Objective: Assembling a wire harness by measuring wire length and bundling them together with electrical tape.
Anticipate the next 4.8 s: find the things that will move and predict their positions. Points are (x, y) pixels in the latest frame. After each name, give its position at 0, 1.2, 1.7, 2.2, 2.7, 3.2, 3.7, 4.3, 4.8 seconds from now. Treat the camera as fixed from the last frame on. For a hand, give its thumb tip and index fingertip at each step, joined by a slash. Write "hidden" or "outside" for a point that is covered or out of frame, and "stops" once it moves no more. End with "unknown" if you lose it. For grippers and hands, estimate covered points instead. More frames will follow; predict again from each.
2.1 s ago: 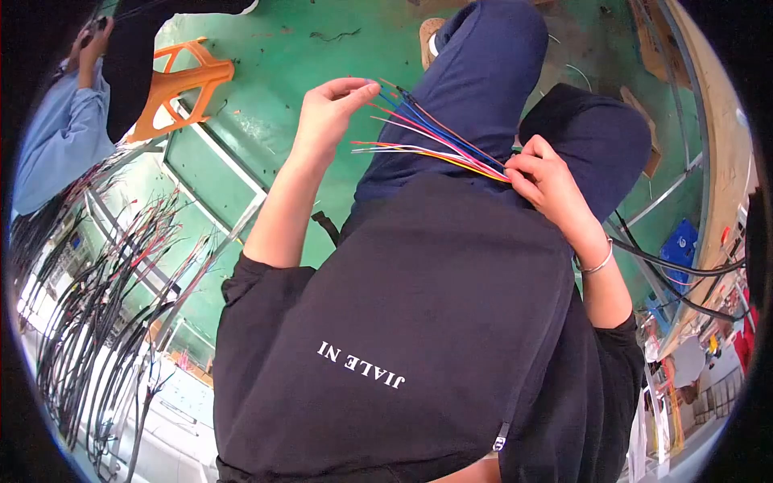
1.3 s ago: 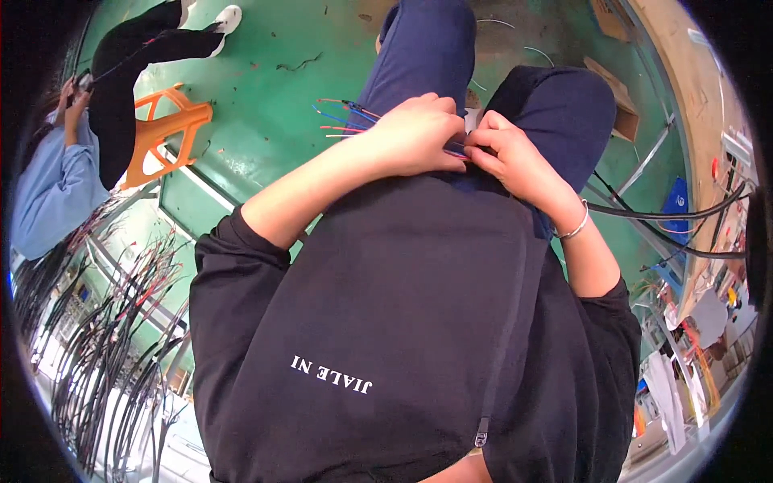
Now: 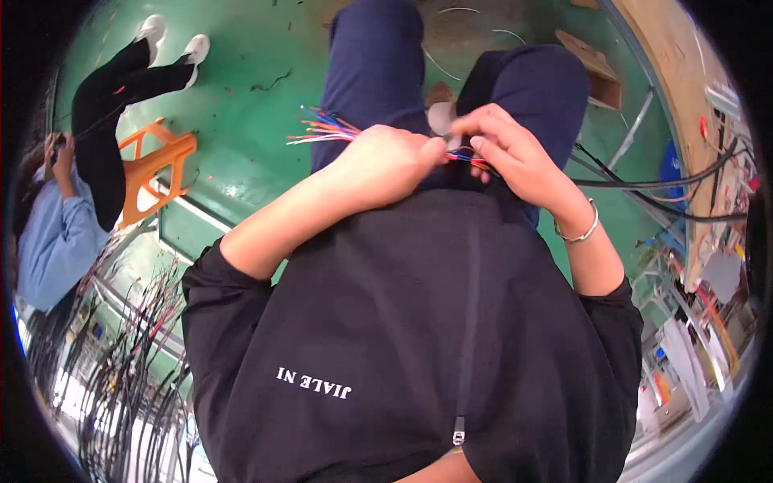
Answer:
black cable harness with multicolored wires: (463, 156) (482, 178) (475, 177) (472, 177) (478, 172) (489, 167) (473, 154) (503, 168) (505, 166)
roll of black electrical tape: (444, 121) (482, 158) (481, 159) (474, 162) (480, 153) (487, 154) (477, 134) (488, 164) (482, 139)
left hand: (433, 164)/(426, 156) (444, 189)/(444, 172) (456, 193)/(442, 179) (455, 190)/(442, 180) (468, 169)/(449, 167) (469, 185)/(467, 170) (463, 156)/(445, 152) (480, 167)/(471, 167) (470, 167)/(470, 156)
right hand: (471, 149)/(457, 147) (495, 192)/(491, 162) (492, 188)/(487, 163) (489, 188)/(488, 163) (492, 177)/(491, 155) (499, 178)/(495, 155) (485, 158)/(483, 140) (504, 177)/(511, 167) (506, 115)/(478, 130)

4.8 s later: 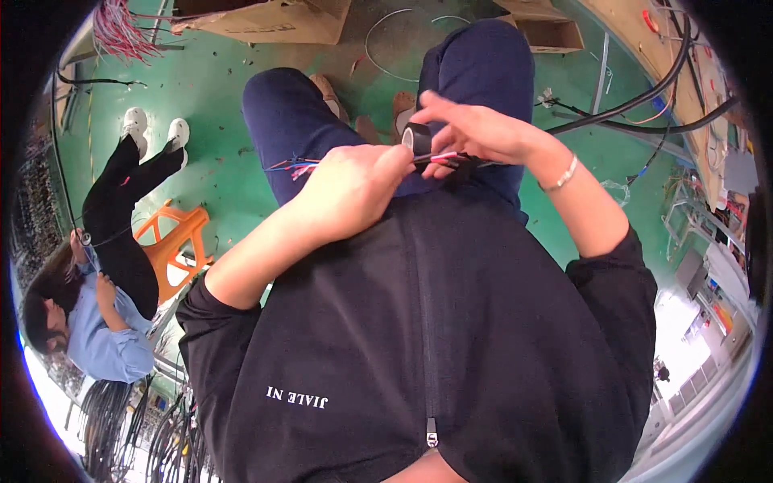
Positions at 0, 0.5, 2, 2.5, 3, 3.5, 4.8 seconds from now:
black cable harness with multicolored wires: (442, 157) (428, 144) (445, 110) (446, 84) (457, 150) (446, 141) (463, 116)
roll of black electrical tape: (417, 140) (401, 107) (424, 76) (441, 117) (459, 199) (426, 138) (466, 150)
left hand: (402, 173)/(398, 163) (398, 162)/(392, 157) (403, 126)/(405, 112) (414, 93)/(410, 90) (425, 164)/(426, 149) (421, 158)/(412, 154) (434, 124)/(431, 117)
right hand: (425, 109)/(414, 132) (395, 140)/(389, 125) (408, 191)/(409, 180) (436, 110)/(409, 95) (470, 172)/(446, 161) (452, 192)/(445, 219) (471, 152)/(448, 130)

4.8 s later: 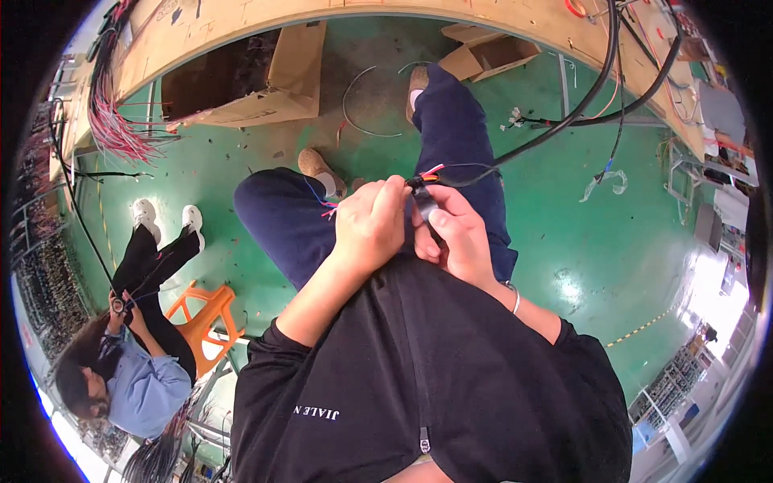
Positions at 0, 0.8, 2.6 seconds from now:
black cable harness with multicolored wires: (425, 179) (427, 168) (386, 144)
roll of black electrical tape: (428, 213) (410, 173) outside
left hand: (403, 192)/(399, 188) (398, 170)/(405, 194) (342, 171)/(344, 161)
right hand: (436, 211)/(415, 195) (425, 164)/(410, 133) (413, 146)/(398, 134)

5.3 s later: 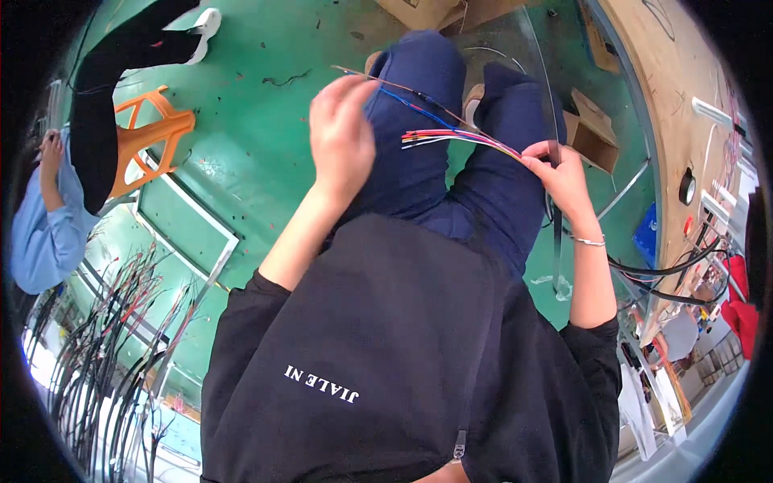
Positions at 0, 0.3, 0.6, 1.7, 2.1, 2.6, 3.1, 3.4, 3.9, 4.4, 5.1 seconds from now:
black cable harness with multicolored wires: (517, 157) (517, 155) (520, 152) (533, 151) (505, 131) (525, 145) (515, 144) (515, 139) (521, 148) (521, 147) (511, 135)
steel ruler: (553, 139) (548, 138) (546, 140) (517, 91) (513, 87) (508, 82) (487, 113) (493, 161) (496, 170) (496, 156) (486, 138)
left hand: (351, 110)/(353, 89) (395, 112)/(394, 96) (390, 124)/(392, 116) (383, 99)/(384, 103) (380, 97)/(383, 101) (360, 127)/(360, 127) (352, 104)/(358, 102) (343, 93)/(355, 90) (344, 91)/(351, 95) (344, 83)/(352, 86) (338, 80)/(350, 84)
right hand: (525, 159)/(526, 150) (525, 159)/(525, 155) (523, 162)/(524, 155) (493, 101)/(488, 103) (483, 133)/(488, 117) (494, 97)/(483, 92) (513, 132)/(510, 113) (522, 175)/(520, 142) (513, 190)/(520, 172) (522, 177)/(528, 163) (509, 162)/(512, 145)

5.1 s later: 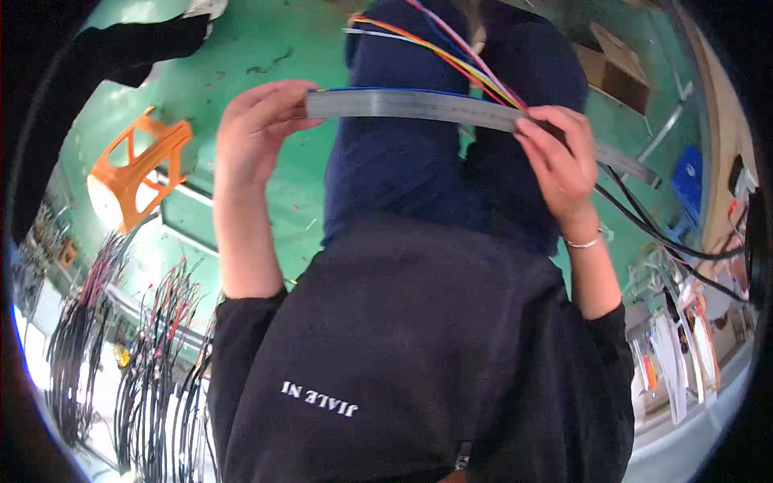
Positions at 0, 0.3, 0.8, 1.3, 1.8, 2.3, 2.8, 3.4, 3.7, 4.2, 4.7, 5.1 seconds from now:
black cable harness with multicolored wires: (522, 109) (522, 116) (526, 121) (523, 122) (526, 140) (552, 129) (504, 137) (538, 182) (538, 191) (527, 209) (540, 219) (536, 223)
steel ruler: (489, 116) (492, 120) (493, 124) (489, 125) (492, 158) (540, 118) (511, 110) (559, 105) (573, 117) (551, 113) (585, 135) (564, 128)
left hand: (289, 87)/(307, 83) (294, 83)/(305, 80) (289, 74)/(299, 73) (285, 73)/(297, 71) (289, 116)/(301, 115) (371, 90)/(379, 66) (341, 174)/(346, 161) (456, 155)/(494, 137) (445, 218)/(464, 210) (456, 141)/(501, 137) (503, 206)/(501, 187) (497, 179)/(500, 165)
right hand: (524, 137)/(525, 120) (516, 142)/(516, 127) (535, 155)/(544, 139) (530, 155)/(538, 141) (551, 176)/(549, 154) (586, 181)/(583, 149) (534, 140)/(533, 126) (550, 194)/(539, 172) (547, 206)/(537, 180) (542, 232)/(533, 207) (551, 231)/(542, 207) (546, 237)/(537, 210)

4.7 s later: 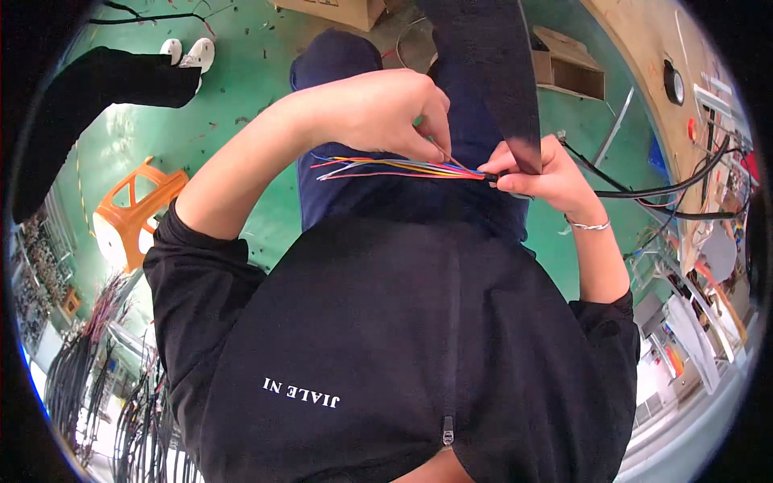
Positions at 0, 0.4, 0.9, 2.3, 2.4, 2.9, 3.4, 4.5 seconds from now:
black cable harness with multicolored wires: (483, 176) (481, 182) (450, 148) (402, 140) (398, 138) (388, 143) (379, 139) (437, 139)
steel ruler: (505, 97) (485, 96) (432, 94) (378, 57) (364, 60) (358, 97) (381, 88) hidden
left hand: (437, 163)/(437, 154) (432, 148)/(430, 134) (292, 105)/(303, 82) (247, 119)/(238, 103) (240, 112)/(234, 102) (208, 112)/(216, 98) (208, 112)/(218, 101) (203, 129)/(215, 121)
right hand: (501, 189)/(488, 171) (498, 196)/(484, 175) (472, 150)/(454, 131) (417, 91)/(407, 97) (405, 94)/(396, 101) (401, 147)/(400, 143) (412, 143)/(420, 141) unknown

